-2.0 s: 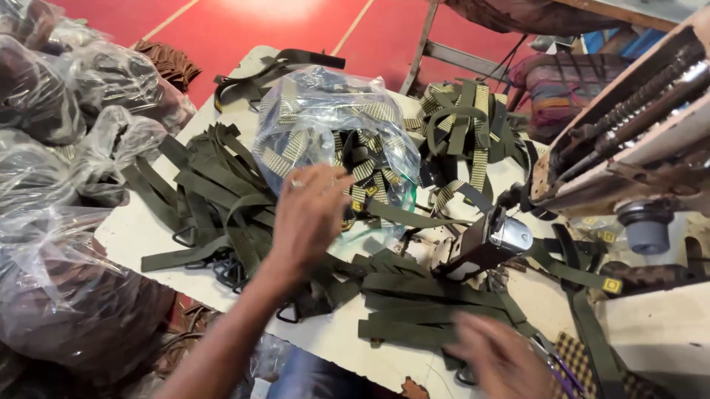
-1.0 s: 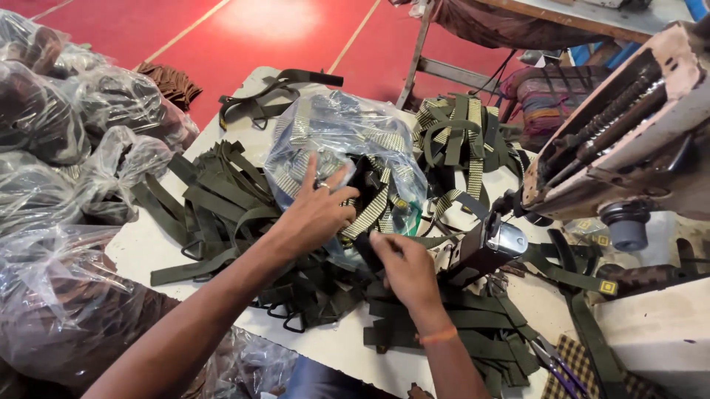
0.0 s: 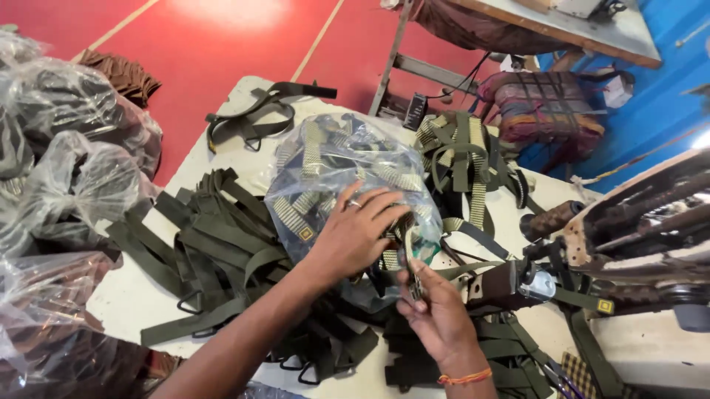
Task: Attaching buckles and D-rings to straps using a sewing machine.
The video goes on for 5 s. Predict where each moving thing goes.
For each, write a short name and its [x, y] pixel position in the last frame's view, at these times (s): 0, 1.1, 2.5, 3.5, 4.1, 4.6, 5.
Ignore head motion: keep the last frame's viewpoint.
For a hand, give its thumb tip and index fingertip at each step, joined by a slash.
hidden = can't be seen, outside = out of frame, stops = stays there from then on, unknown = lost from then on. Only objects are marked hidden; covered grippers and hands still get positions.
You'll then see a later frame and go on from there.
clear plastic bag of striped straps: [351, 199] [377, 191] [362, 179] stops
striped strap with black patch: [410, 260] [390, 225] [422, 353] outside outside [466, 397] [485, 377]
olive strap with D-ring: hidden hidden hidden hidden hidden [485, 326] [519, 343]
left hand: [389, 240]/[401, 204] [394, 225]/[364, 247] [398, 323]/[405, 316] [347, 360]/[358, 340] outside outside/[446, 395] [485, 390]/[473, 380]
right hand: [415, 270]/[404, 263] [413, 247]/[408, 236] [527, 396]/[459, 378] outside outside [534, 322]/[548, 314] [566, 340]/[570, 328]

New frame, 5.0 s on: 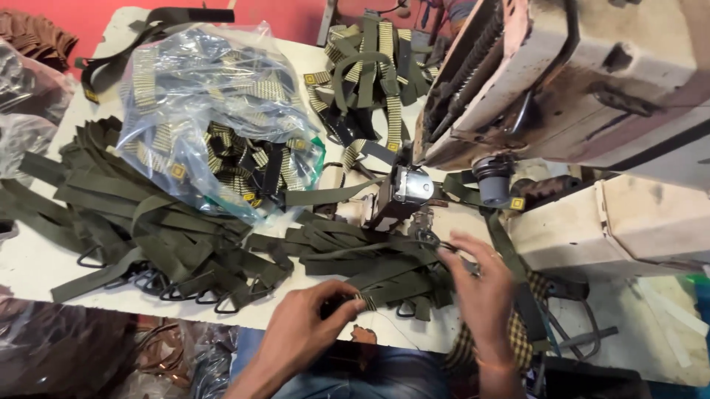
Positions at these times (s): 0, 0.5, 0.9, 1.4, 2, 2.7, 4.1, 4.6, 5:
striped strap with black patch: [364, 300] [388, 310] [394, 337] [396, 332] [389, 336] [390, 340] [381, 168] [363, 158] [354, 161]
olive strap with D-ring: [405, 266] [412, 319] [400, 351] [394, 353] [387, 355] [386, 363] [407, 222] [400, 215] [395, 213]
left hand: [359, 311]/[356, 304] [381, 310]/[383, 301] [382, 333]/[387, 331] [386, 335]/[387, 312] [380, 334]/[383, 306] [376, 339]/[381, 341] [388, 186]/[381, 199] [381, 174]/[378, 186] [375, 167]/[378, 178]
right hand: [446, 258]/[452, 246] [416, 333]/[414, 300] [406, 345]/[396, 314] [405, 343]/[392, 315] [400, 342]/[386, 319] [398, 348]/[386, 335] [405, 196]/[414, 187] [407, 190]/[407, 177] [404, 179]/[411, 171]

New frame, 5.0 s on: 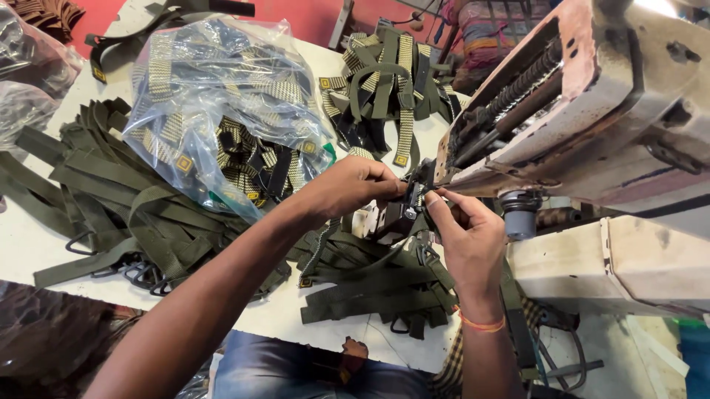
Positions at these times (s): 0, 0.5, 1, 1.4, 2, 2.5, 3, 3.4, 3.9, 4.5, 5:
striped strap with black patch: [410, 197] [408, 199] [382, 262] [378, 292] [404, 284] [404, 284] [404, 284] [404, 284] [404, 284] [445, 236] [424, 228]
olive strap with D-ring: [413, 233] [414, 232] [427, 224] [431, 234] [441, 242] [441, 242] [441, 242] [441, 242] [441, 242] [445, 207] [389, 182]
purple thread snips: hidden hidden [475, 315] [479, 318] [379, 318] [366, 253] [372, 243] [378, 236] [482, 314] [502, 299] [502, 299]
joined olive and striped strap: [359, 153] [359, 153] [359, 153] [359, 153] [379, 175] [382, 182] [363, 169] [347, 153] [363, 72] hidden hidden
left hand: [402, 187]/[403, 197] [397, 189]/[400, 200] [389, 235]/[396, 201] [399, 228]/[404, 204] [362, 193]/[364, 181] [360, 199]/[362, 187] [349, 190]/[346, 181] [334, 173]/[333, 169] [420, 138]/[422, 116] [413, 191]/[421, 175] [406, 218]/[399, 193]
right hand: [430, 202]/[437, 193] [446, 196]/[444, 195] [464, 318]/[477, 302] [476, 318]/[480, 310] [392, 313]/[365, 303] [390, 225]/[362, 236] [389, 225]/[362, 228] [388, 222]/[363, 224] [466, 317]/[476, 309] [412, 261]/[432, 230] [445, 244]/[434, 214]

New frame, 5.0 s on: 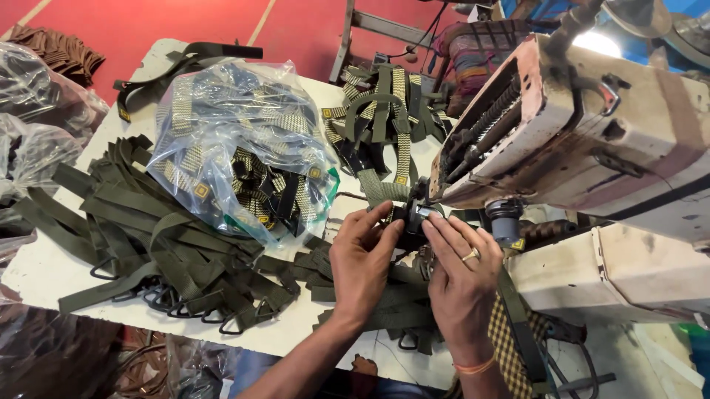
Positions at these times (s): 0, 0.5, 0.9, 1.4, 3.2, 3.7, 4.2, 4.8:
striped strap with black patch: [402, 222] [409, 218] [411, 213] [399, 228] [376, 210] [378, 206] [369, 186] [362, 198]
olive strap with D-ring: [383, 194] [378, 192] [379, 192] [415, 204] [429, 238] [427, 237] hidden hidden
left hand: [399, 226]/[392, 203] [401, 221]/[394, 198] [392, 195]/[384, 167] [387, 253]/[391, 226] [398, 233]/[395, 200] [395, 220]/[392, 191] [386, 178]/[396, 154] [264, 206]/[244, 188]
right hand: [436, 248]/[423, 221] [440, 244]/[426, 210] [449, 230]/[429, 202] [428, 196]/[418, 181] [470, 260]/[471, 236] unknown

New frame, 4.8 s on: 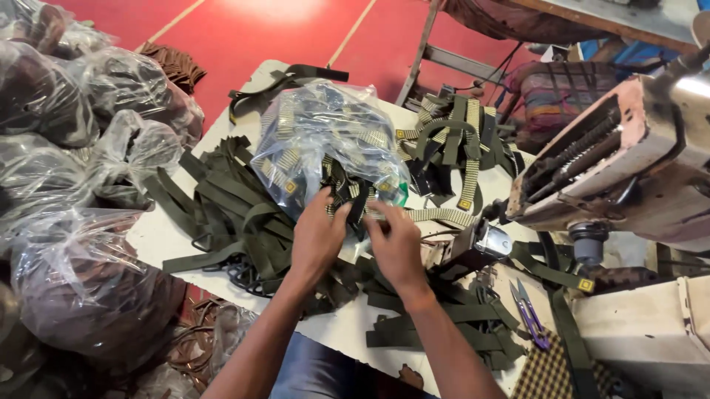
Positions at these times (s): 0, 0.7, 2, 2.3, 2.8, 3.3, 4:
clear plastic bag of striped straps: [328, 155] [328, 155] [328, 155] [344, 158] stops
striped strap with black patch: [353, 205] [338, 194] [340, 191] [330, 198] [327, 187] [330, 204] [274, 243]
left hand: [347, 210]/[331, 191] [330, 212]/[338, 211] [323, 217]/[322, 209] [293, 260]/[294, 240] [278, 209]/[248, 181] [320, 214]/[313, 214] [258, 237]/[280, 247]
right hand: [367, 219]/[367, 204] [349, 207]/[348, 195] [354, 221]/[355, 175] [345, 198]/[338, 166] [350, 201]/[351, 194] [330, 221]/[343, 210] [345, 196]/[352, 187]

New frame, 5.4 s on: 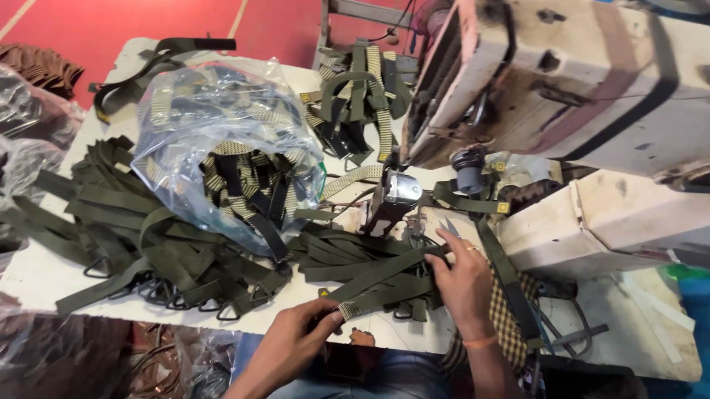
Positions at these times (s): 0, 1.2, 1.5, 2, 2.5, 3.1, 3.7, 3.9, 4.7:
striped strap with black patch: [346, 310] [383, 305] [385, 315] [382, 319] [391, 317] [386, 320] [388, 312] [388, 310] [390, 304]
olive strap with D-ring: [394, 283] [371, 331] [379, 336] [376, 344] [380, 340] [382, 343] [379, 334] stops
left hand: [338, 321]/[343, 324] [371, 304]/[374, 281] [377, 317]/[376, 294] [371, 316]/[379, 303] [369, 316]/[373, 316] [373, 318]/[376, 321] [372, 315]/[381, 304] [375, 314]/[382, 301] [376, 306]/[379, 298]
right hand: [431, 261]/[439, 235] [391, 323]/[379, 294] [391, 319]/[380, 300] [388, 326]/[377, 310] [399, 322]/[390, 309] [393, 324]/[385, 311] [391, 323]/[381, 309] [391, 321]/[381, 307] [392, 318]/[384, 301]

